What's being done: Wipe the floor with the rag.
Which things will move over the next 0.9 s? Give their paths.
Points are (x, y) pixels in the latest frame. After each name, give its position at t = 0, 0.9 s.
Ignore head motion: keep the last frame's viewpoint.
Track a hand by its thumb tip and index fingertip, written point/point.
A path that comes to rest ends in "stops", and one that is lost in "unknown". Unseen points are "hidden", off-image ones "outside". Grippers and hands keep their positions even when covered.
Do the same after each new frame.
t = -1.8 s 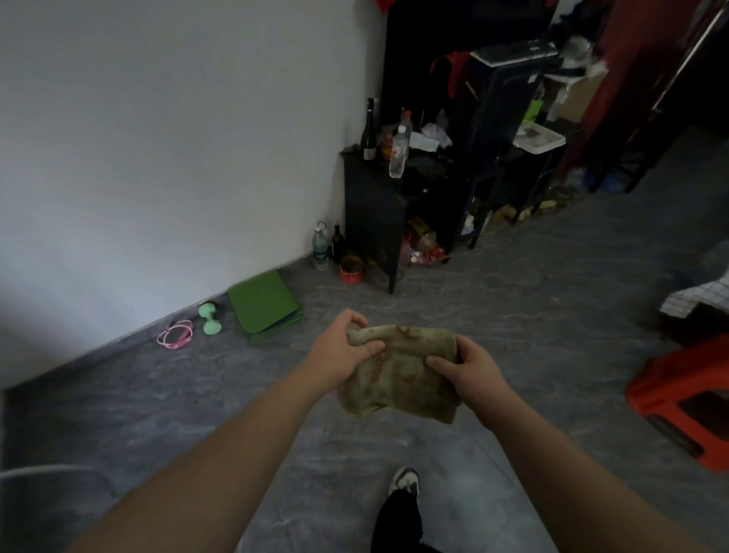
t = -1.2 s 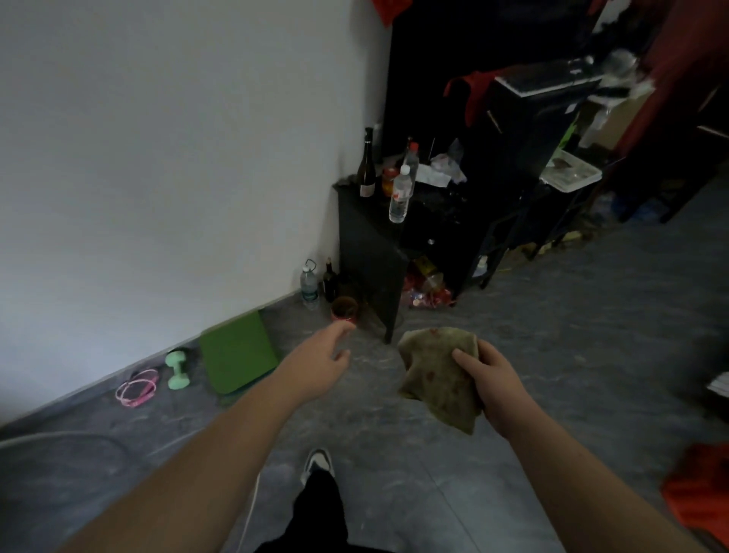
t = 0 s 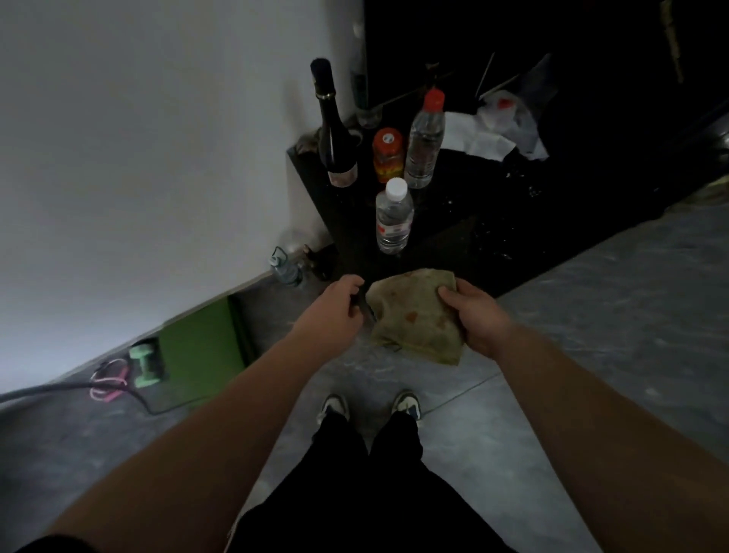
stained beige rag: (416, 315) (425, 285)
left hand: (358, 309)/(363, 281) (383, 294)/(389, 275)
right hand: (437, 289)/(431, 284) (431, 293)/(436, 270)

